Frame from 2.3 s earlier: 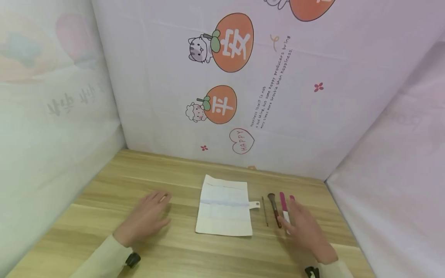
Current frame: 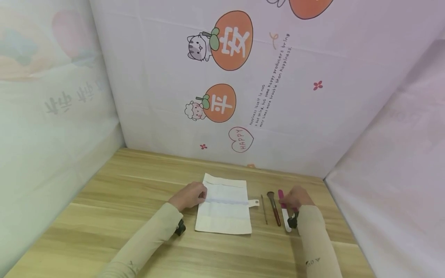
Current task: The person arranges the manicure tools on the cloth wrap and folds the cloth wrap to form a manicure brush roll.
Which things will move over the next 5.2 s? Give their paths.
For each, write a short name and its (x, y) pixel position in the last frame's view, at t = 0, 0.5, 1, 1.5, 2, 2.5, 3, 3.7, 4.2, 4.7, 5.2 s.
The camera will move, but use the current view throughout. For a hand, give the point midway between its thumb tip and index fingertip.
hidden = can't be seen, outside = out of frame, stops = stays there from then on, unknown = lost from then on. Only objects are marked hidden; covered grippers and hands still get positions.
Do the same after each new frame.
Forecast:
pink and white nail file: (284, 211) (285, 209) (281, 199) (256, 188) (231, 178) (217, 174) (213, 176) (207, 192) (207, 198) (205, 199) (204, 201)
right hand: (286, 204) (288, 203) (284, 192) (259, 178) (234, 170) (222, 165) (219, 167) (213, 182) (214, 191) (215, 183) (214, 187)

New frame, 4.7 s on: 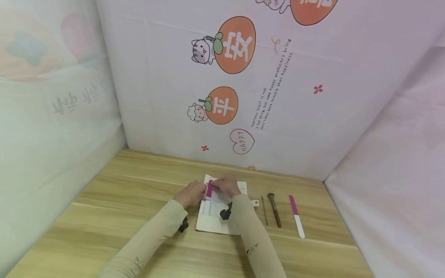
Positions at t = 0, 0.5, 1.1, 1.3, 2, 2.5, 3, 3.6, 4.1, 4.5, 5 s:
pink and white nail file: (208, 198) (207, 201) (208, 208) stops
pink and white nail file: (297, 216) (297, 216) (297, 216) (297, 216) (297, 216) (302, 219) (302, 218) (303, 215) (294, 203) (280, 192) (256, 179)
left hand: (208, 198) (208, 197) (211, 199) (215, 198) (220, 202) (218, 200) stops
right hand: (216, 184) (216, 188) (235, 186) (254, 190) (298, 205) (300, 209) (300, 211) (299, 209) (289, 196) (273, 184) (252, 171)

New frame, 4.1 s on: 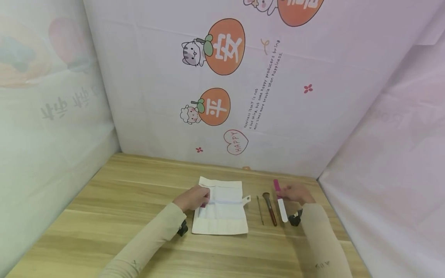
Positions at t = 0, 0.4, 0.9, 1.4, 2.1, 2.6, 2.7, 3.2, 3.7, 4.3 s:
pink and white nail file: (280, 200) (266, 189) (244, 177) (224, 172) (215, 180) (213, 189) (212, 190) (211, 198) stops
right hand: (284, 194) (267, 183) (246, 171) (227, 165) (221, 174) (218, 183) (217, 185) (218, 192) (218, 186) (219, 189)

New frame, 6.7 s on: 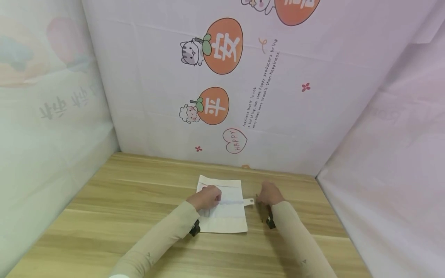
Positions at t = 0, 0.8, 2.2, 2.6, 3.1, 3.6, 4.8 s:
thin metal cuticle pusher: (259, 207) (259, 205) (231, 185) (223, 182) (220, 184) (220, 192) (218, 201)
right hand: (264, 202) (264, 199) (236, 176) (230, 174) (226, 176) (226, 186) (225, 192)

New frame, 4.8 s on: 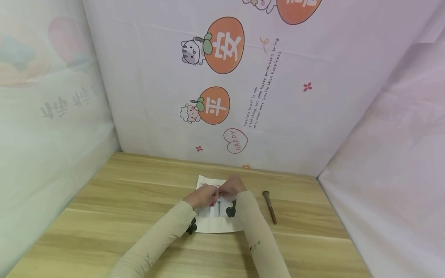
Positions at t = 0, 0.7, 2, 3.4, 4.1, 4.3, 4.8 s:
brown-handled brush: (270, 207) (270, 207) (270, 207) (258, 191) (236, 182) (234, 181) (229, 183)
right hand: (226, 192) (225, 195) (271, 197) (264, 185) (241, 177) (239, 175) (235, 177)

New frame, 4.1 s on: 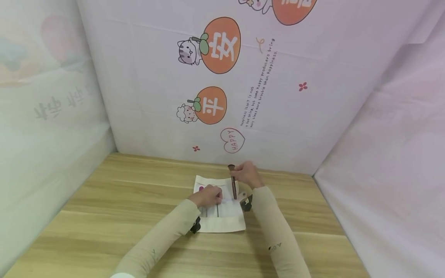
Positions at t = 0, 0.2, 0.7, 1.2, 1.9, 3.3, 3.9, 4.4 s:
brown-handled brush: (233, 181) (232, 180) (227, 182) (224, 191) (225, 198) (225, 202) stops
left hand: (224, 201) (225, 201) (225, 202) (224, 202) (224, 202) (225, 202) (225, 202) (218, 192)
right hand: (238, 176) (237, 175) (232, 176) (231, 185) (230, 191) (228, 193) (229, 197) (242, 196)

